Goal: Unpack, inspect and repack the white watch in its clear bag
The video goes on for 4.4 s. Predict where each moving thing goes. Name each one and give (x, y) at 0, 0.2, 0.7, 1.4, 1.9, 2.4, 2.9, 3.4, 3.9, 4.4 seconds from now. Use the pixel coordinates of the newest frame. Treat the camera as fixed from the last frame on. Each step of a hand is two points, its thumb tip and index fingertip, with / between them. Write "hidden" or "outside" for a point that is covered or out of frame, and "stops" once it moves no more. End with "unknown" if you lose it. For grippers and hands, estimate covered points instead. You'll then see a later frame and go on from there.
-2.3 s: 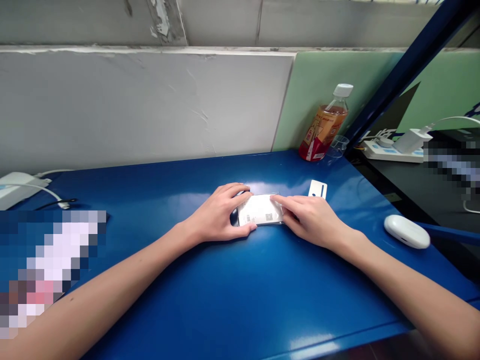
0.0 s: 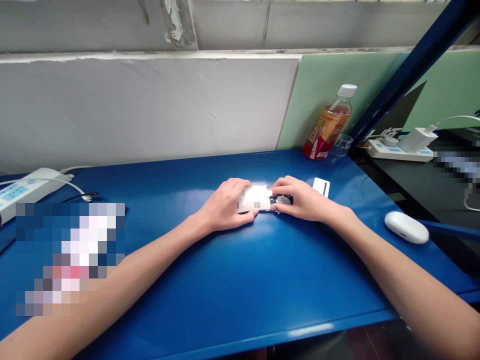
white wristwatch: hidden hidden (279, 192) (300, 183) (306, 166) (287, 173) (276, 192) stops
left hand: (255, 211)/(254, 191) (254, 211)/(253, 192) (254, 210)/(254, 190) (254, 209)/(255, 189) (259, 211)/(253, 179) (280, 210)/(286, 216) (286, 211)/(296, 224) (286, 215)/(297, 228) (285, 212)/(300, 227) (282, 213)/(300, 226)
right hand: (271, 206)/(267, 202) (272, 202)/(266, 197) (283, 199)/(277, 190) (291, 187)/(290, 184) (311, 153)/(298, 164) (293, 165)/(279, 165) (280, 174)/(260, 171) (274, 180)/(262, 178) (276, 171)/(257, 172) (282, 164)/(255, 176)

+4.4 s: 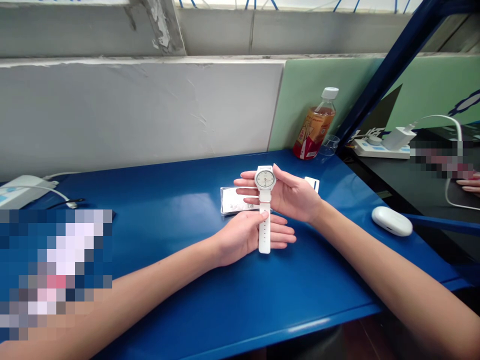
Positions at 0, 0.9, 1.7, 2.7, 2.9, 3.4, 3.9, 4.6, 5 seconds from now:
left hand: (272, 213)/(290, 225) (268, 208)/(295, 226) (272, 214)/(291, 228) (273, 215)/(290, 227) (274, 213)/(288, 224) (281, 217)/(290, 222) (280, 219)/(294, 224) (279, 220)/(295, 225) (280, 224)/(296, 225)
right hand: (270, 164)/(244, 177) (272, 166)/(247, 171) (273, 164)/(244, 177) (272, 173)/(242, 176) (270, 172)/(245, 172) (264, 174)/(257, 183) (262, 186)/(247, 177) (264, 177)/(248, 172) (262, 180)/(246, 175)

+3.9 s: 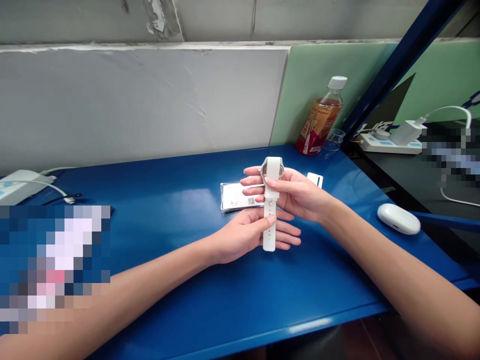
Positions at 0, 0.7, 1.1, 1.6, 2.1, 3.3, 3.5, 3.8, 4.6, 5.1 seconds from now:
white wristwatch: (271, 188) (271, 188) (270, 189) (270, 189) (270, 188) (268, 200) (268, 198) (270, 194) (258, 172) (261, 181)
left hand: (282, 215)/(297, 221) (281, 217)/(297, 222) (282, 222)/(299, 223) (283, 220)/(299, 221) (281, 217)/(296, 222) (283, 220)/(290, 221) (282, 215)/(287, 222) (279, 209)/(288, 222) (269, 193)/(272, 193) (247, 190)/(254, 174)
right hand: (263, 181)/(248, 172) (266, 172)/(249, 167) (263, 176)/(247, 170) (262, 175)/(248, 169) (272, 162)/(252, 168) (264, 180)/(248, 179) (263, 189)/(247, 175) (272, 178)/(254, 164) (287, 154)/(268, 156) (267, 173)/(257, 168)

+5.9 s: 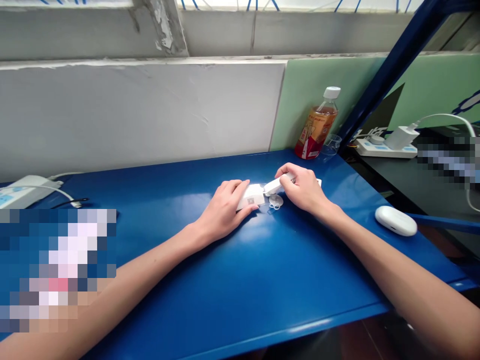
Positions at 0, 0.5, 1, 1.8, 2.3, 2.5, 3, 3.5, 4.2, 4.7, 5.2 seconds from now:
white wristwatch: (277, 185) (272, 188) hidden hidden hidden hidden hidden hidden hidden (259, 185) (263, 192)
clear plastic bag with white label: (252, 197) (252, 198) (256, 197) (256, 198) (254, 198) (254, 199) (254, 199) (254, 200) (255, 198) (255, 188) (263, 198)
left hand: (257, 207)/(253, 184) (257, 208)/(252, 185) (257, 208)/(254, 188) (258, 212)/(255, 187) (257, 212)/(255, 188) (256, 212)/(254, 188) (257, 213)/(254, 188) (256, 211)/(255, 189) (255, 212)/(260, 183) (244, 204)/(255, 178) (249, 204)/(247, 169)
right hand: (282, 180)/(276, 181) (267, 189)/(263, 187) (277, 184)/(269, 184) (276, 181)/(270, 180) (262, 202)/(259, 201) (263, 204)/(258, 204) (263, 208)/(258, 205) (258, 210)/(257, 206) (269, 190)/(257, 185) (274, 180)/(270, 180) (270, 177)/(271, 185)

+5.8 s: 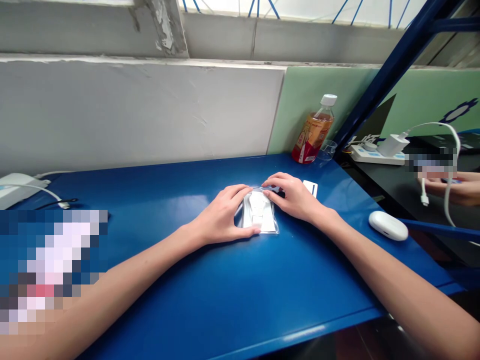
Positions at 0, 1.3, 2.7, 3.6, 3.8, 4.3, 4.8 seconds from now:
left hand: (258, 232)/(258, 190) (259, 244)/(251, 190) (260, 242)/(250, 191) (257, 236)/(252, 190) (253, 225)/(252, 188) (254, 222)/(249, 195) (255, 226)/(249, 196)
right hand: (265, 192)/(261, 190) (271, 238)/(258, 193) (276, 235)/(263, 187) (272, 222)/(260, 191) (270, 206)/(264, 189) (279, 219)/(266, 191) (278, 221)/(267, 192)

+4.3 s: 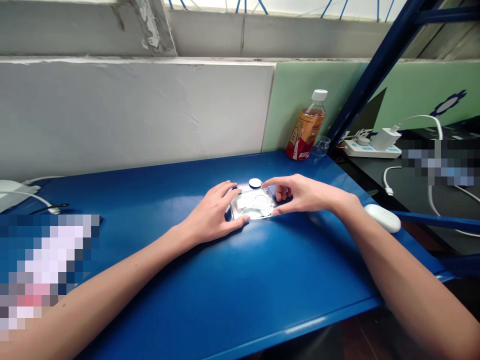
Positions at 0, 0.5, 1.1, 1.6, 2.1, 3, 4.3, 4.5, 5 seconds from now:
left hand: (249, 220)/(243, 193) (250, 225)/(244, 195) (250, 225)/(243, 193) (249, 225)/(242, 194) (249, 223)/(243, 195) (246, 212)/(247, 193) (248, 219)/(250, 198) (250, 220)/(251, 202) (252, 231)/(240, 205)
right hand: (273, 217)/(261, 189) (273, 219)/(261, 190) (273, 219)/(263, 191) (274, 219)/(263, 191) (274, 222)/(262, 190) (268, 211)/(262, 196) (266, 207)/(260, 191) (268, 219)/(261, 196) (267, 222)/(259, 199)

